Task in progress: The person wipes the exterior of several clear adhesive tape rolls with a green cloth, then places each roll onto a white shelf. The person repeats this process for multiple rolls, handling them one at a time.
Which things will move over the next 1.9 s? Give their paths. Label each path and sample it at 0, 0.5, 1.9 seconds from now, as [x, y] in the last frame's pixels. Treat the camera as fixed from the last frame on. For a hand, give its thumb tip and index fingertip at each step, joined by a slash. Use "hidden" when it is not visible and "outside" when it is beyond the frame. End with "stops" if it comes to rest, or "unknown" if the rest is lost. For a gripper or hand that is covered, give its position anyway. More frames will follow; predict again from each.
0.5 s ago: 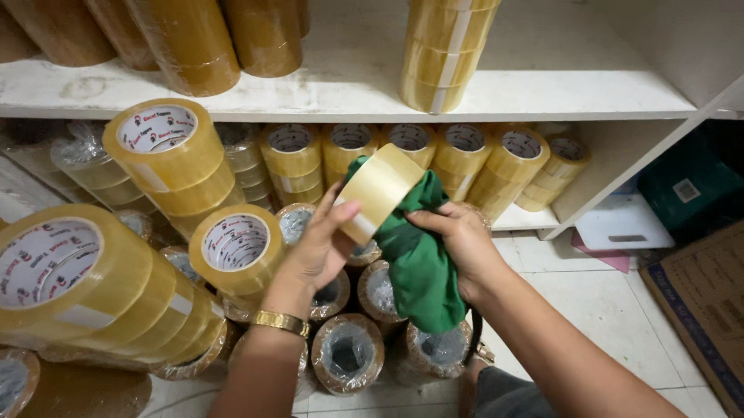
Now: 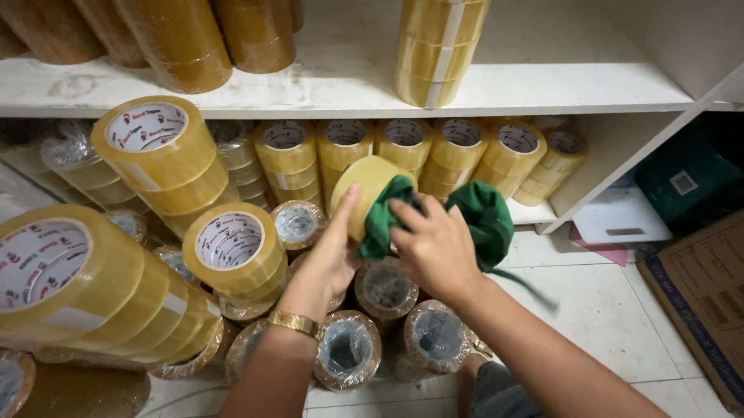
clear yellowish tape roll: [367, 197] [378, 175] outside
green cloth: [453, 223] [443, 205] [414, 217]
left hand: [359, 166]/[357, 201] [338, 204]/[361, 194] outside
right hand: [405, 240]/[401, 237] [415, 217]/[413, 219] [397, 235]/[401, 218]

